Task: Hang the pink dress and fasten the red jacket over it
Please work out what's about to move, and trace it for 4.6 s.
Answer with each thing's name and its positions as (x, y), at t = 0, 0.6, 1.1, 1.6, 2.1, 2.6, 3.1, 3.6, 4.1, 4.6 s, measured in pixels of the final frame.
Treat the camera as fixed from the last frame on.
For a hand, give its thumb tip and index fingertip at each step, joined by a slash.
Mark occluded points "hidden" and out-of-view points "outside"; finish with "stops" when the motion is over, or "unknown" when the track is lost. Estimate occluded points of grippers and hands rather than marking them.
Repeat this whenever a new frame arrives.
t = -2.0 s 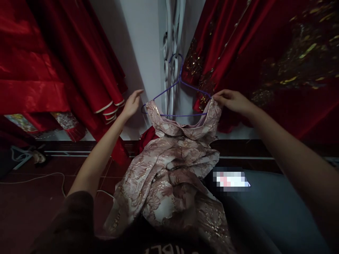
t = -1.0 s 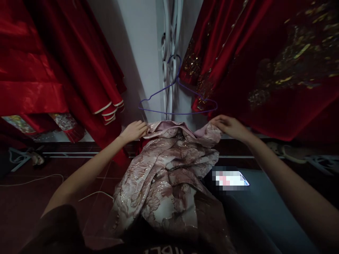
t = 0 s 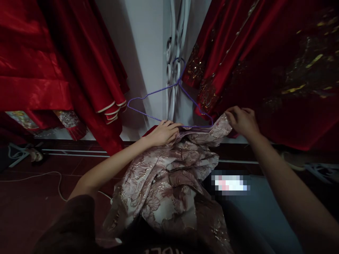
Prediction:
purple wire hanger: (177, 89) (179, 89) (184, 88) (184, 87) (184, 87) (184, 87) stops
red jacket with gold clasps: (150, 131) (150, 131) (150, 131) (150, 131) (150, 131) (150, 131) (148, 139) (139, 128) (151, 130) (145, 126)
left hand: (176, 135)/(178, 135) (185, 132)/(187, 133) (169, 114)/(173, 114) (140, 121)/(142, 121) (138, 118)/(141, 118) (158, 98)/(159, 101) (147, 137)/(146, 134) (145, 104)/(144, 106) (160, 97)/(157, 96) (160, 90)/(160, 93)
right hand: (227, 115)/(226, 113) (219, 99)/(219, 97) (211, 98)/(208, 99) (214, 94)/(210, 95) (214, 92)/(212, 93) (208, 97)/(205, 100) (204, 98)/(201, 104) (207, 96)/(204, 101) (203, 96)/(203, 104) (180, 109)/(172, 113)

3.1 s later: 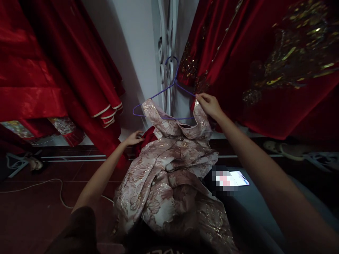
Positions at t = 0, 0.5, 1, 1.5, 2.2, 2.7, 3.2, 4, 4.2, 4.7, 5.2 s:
pink floral dress: (172, 179) (171, 178) (171, 179) (172, 180) (171, 178) (169, 179) (173, 179) (169, 177) (169, 177) (170, 186) (170, 186)
red jacket with gold clasps: (145, 140) (135, 129) (147, 130) (140, 127) (140, 124) (148, 117) (164, 109) (171, 109) (171, 108) (176, 117) (172, 116)
left hand: (145, 137)/(143, 135) (140, 105)/(139, 107) (154, 97)/(151, 97) (153, 90)/(154, 94) (152, 85)/(153, 90) (151, 94)/(151, 96) (153, 96)/(152, 96) (155, 100)/(152, 98) (156, 100)/(152, 98) (155, 98)/(152, 98) (167, 113)/(167, 116)
right hand: (197, 96)/(195, 101) (199, 94)/(197, 98) (195, 94)/(196, 101) (174, 108)/(167, 112) (169, 112)/(165, 117) (170, 105)/(171, 105) (185, 109)/(186, 106) (201, 112)/(205, 109) (198, 104)/(205, 103) (163, 115)/(169, 113) (167, 121)/(170, 118)

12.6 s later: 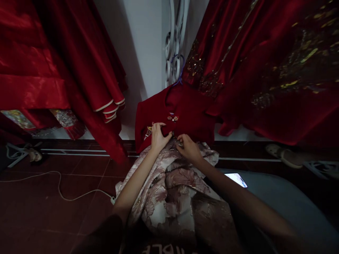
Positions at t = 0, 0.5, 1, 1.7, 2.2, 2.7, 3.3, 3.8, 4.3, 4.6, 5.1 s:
left hand: (171, 133)/(167, 126) (158, 133)/(153, 130) (161, 129)/(156, 128) (159, 130)/(158, 126) (159, 131)/(157, 126) (159, 131)/(158, 127) (155, 132)/(158, 129) (156, 147)/(153, 142) (166, 144)/(166, 142) (162, 147)/(164, 142) (163, 145)/(162, 144)
right hand: (179, 143)/(179, 141) (182, 136)/(181, 130) (182, 123)/(189, 120) (162, 130)/(162, 126) (161, 129)/(159, 127) (161, 128)/(159, 126) (166, 131)/(165, 131) (181, 145)/(181, 140) (183, 135)/(187, 136) (178, 137)/(182, 137) (166, 142)/(169, 143)

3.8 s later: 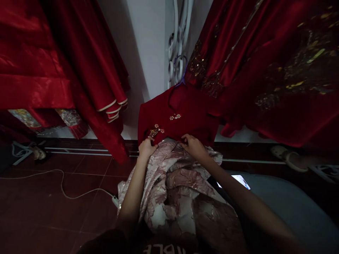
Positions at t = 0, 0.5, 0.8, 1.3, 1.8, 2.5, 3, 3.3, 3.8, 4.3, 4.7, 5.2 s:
left hand: (157, 147)/(154, 142) (167, 144)/(167, 142) (163, 147)/(166, 142) (165, 145)/(163, 144) stops
right hand: (182, 145)/(182, 140) (184, 135)/(188, 136) (179, 137)/(183, 138) (167, 143)/(170, 143) (168, 144)/(166, 141) (168, 145)/(167, 141) (168, 145)/(167, 142) stops

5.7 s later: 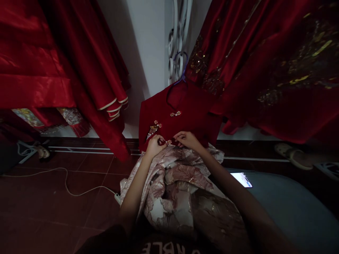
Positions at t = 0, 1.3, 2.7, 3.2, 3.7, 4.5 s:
left hand: (166, 144)/(164, 142) (166, 143)/(166, 142) (162, 126)/(162, 126) (175, 117)/(174, 112) (180, 118)/(181, 115) (180, 115)/(179, 115)
right hand: (176, 139)/(174, 139) (170, 143)/(169, 140) (174, 144)/(173, 142) (184, 148)/(181, 146) (187, 149)/(184, 147) (187, 150)/(183, 147)

